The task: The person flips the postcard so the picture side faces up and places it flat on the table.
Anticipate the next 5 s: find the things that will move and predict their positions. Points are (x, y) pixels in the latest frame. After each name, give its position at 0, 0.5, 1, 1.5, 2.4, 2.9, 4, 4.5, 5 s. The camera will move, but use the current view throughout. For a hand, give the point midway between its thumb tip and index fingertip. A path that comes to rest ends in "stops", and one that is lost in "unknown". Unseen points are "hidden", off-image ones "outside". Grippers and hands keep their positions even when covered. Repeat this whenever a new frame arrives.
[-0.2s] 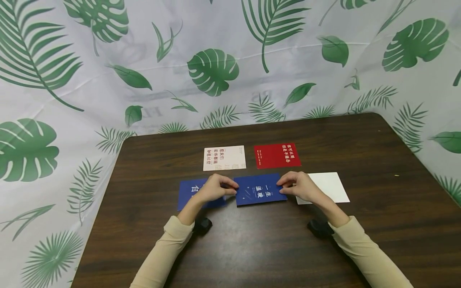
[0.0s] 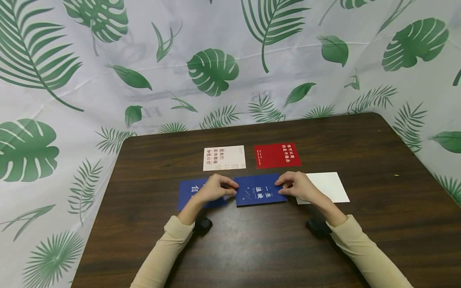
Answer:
left hand: (239, 190) (240, 191) (243, 186) (266, 181) (302, 178) (302, 178) (300, 182) stops
right hand: (279, 189) (277, 190) (280, 186) (294, 178) (327, 178) (335, 176) (334, 179) (337, 180) (347, 179)

